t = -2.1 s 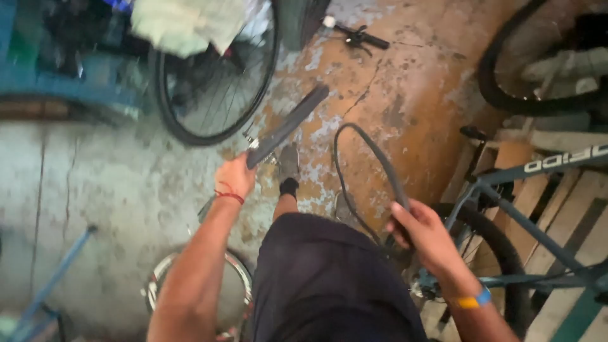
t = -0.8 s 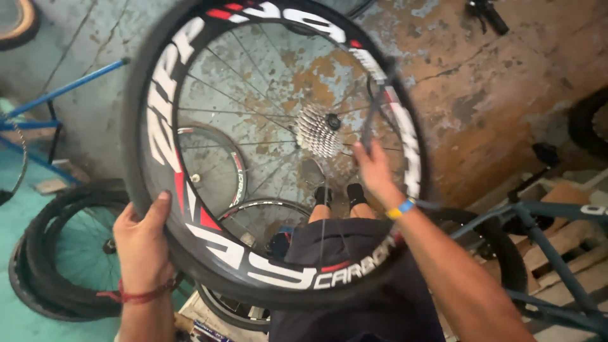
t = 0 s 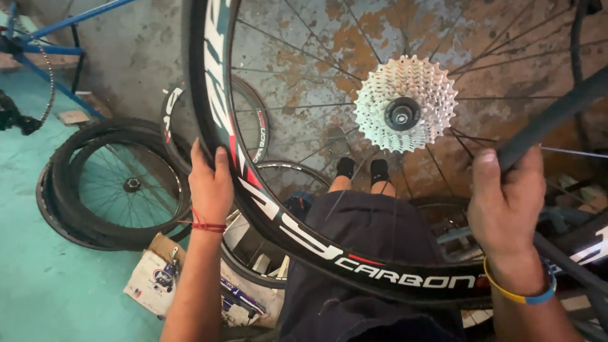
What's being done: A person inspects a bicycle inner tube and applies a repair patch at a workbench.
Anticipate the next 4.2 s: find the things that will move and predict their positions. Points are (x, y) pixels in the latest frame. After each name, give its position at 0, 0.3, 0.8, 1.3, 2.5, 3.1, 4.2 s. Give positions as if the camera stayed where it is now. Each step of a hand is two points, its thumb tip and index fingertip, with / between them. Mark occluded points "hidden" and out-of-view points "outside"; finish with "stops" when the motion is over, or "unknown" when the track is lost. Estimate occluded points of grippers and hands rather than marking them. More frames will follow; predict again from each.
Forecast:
Zipp carbon rear wheel with cassette: (404, 100) (406, 104) (437, 99) (412, 112) (418, 115) (422, 122) (392, 114)
black rubber inner tube: (546, 122) (553, 119) (588, 90) (542, 98) (607, 125) (588, 122) outside
left hand: (219, 150)/(197, 139) (282, 165)/(272, 148) (356, 178)/(345, 140) (337, 160)/(329, 145) (365, 204)/(356, 182) (368, 218)/(365, 202) (359, 215)/(341, 217)
right hand: (489, 153)/(493, 152) (483, 154)/(488, 140) (493, 153)/(487, 157) (479, 156)/(475, 160) (524, 160)/(513, 169) (515, 161)/(495, 178) outside/(580, 150)

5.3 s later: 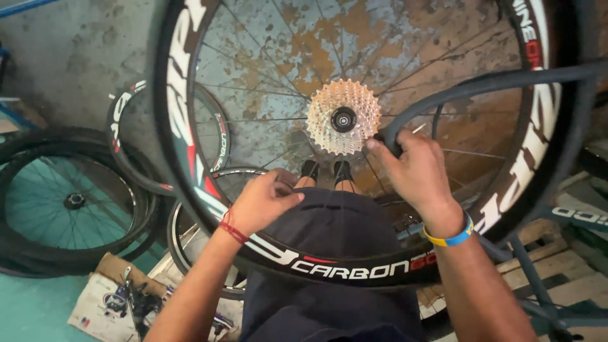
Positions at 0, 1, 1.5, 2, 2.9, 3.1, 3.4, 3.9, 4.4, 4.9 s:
Zipp carbon rear wheel with cassette: (351, 112) (364, 110) (362, 118) (365, 120) (368, 119) (366, 120) (369, 119) (383, 117) (388, 117) (427, 97)
black rubber inner tube: (456, 93) (461, 98) (458, 117) (463, 124) (475, 125) (478, 121) (486, 121) (507, 119) (534, 119) (553, 116)
left hand: (302, 198)/(295, 183) (233, 170)/(208, 167) (239, 185)/(231, 167) (254, 213)/(262, 198) (257, 212)/(254, 202) (259, 206)/(259, 200) (256, 198)/(252, 191) (232, 179)/(234, 183) (232, 169)/(237, 173) (322, 68)/(311, 42)
right hand: (372, 147)/(390, 158) (382, 146)/(401, 163) (393, 154)/(431, 180) (393, 162)/(433, 189) (395, 163)/(419, 177) (397, 164)/(418, 176) (392, 165)/(420, 187) (399, 164)/(424, 185) (410, 160)/(434, 187) (409, 158)/(429, 181)

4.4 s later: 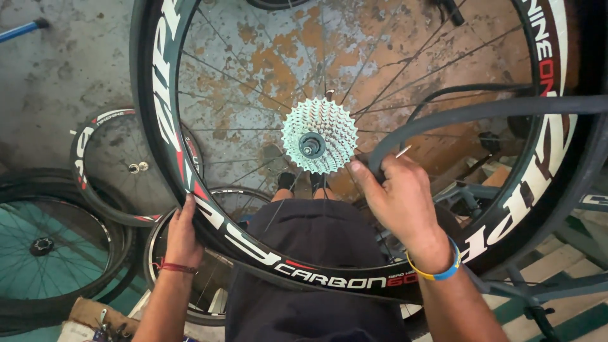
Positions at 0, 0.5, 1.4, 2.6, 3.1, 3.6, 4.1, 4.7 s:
Zipp carbon rear wheel with cassette: (337, 125) (348, 108) (477, 67) outside outside outside outside hidden
black rubber inner tube: (456, 116) (473, 111) outside outside outside outside outside hidden
left hand: (192, 194)/(200, 198) (248, 91)/(234, 67) (466, 79)/(461, 58) outside outside outside outside unknown
right hand: (355, 166)/(382, 188) (354, 164)/(377, 184) outside/(571, 265) outside outside outside outside unknown

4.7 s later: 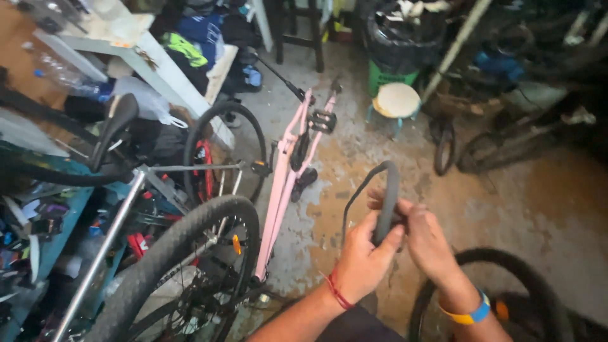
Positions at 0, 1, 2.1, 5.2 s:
black rubber inner tube: (388, 190) outside outside (218, 0)
left hand: (399, 230)/(400, 219) (408, 1)/outside outside outside
right hand: (418, 202)/(374, 195) outside outside outside

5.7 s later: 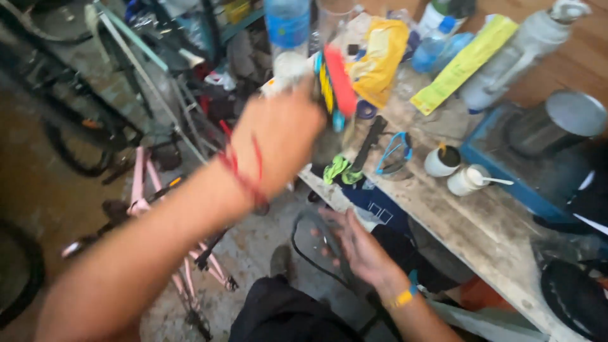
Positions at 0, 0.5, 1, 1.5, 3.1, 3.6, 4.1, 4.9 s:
black rubber inner tube: (318, 242) (239, 296) outside outside outside outside outside outside
clear jar of repair supplies with red glue box: (334, 100) outside outside outside hidden outside outside outside
left hand: (297, 120)/(302, 126) outside outside outside unknown
right hand: (351, 208)/(318, 211) (260, 276)/(222, 288) outside outside outside outside outside outside

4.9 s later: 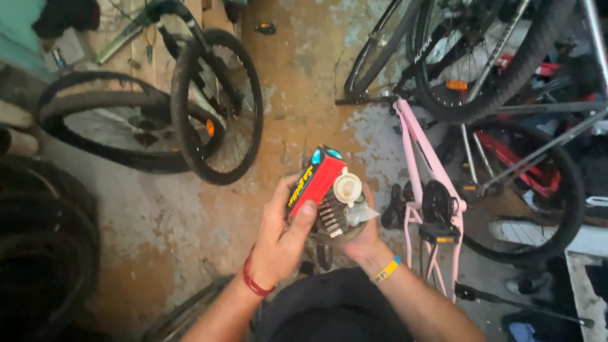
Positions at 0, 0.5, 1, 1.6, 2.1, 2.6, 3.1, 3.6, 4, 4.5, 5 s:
black rubber inner tube: (323, 256) (318, 138) outside outside outside outside outside outside outside outside outside
clear jar of repair supplies with red glue box: (334, 201) (337, 52) outside outside outside outside outside outside outside outside outside
left hand: (313, 206)/(314, 175) (333, 24)/outside outside outside outside outside outside outside outside outside outside
right hand: (362, 184)/(324, 183) (362, 56)/(326, 66) outside outside outside outside outside outside outside outside outside

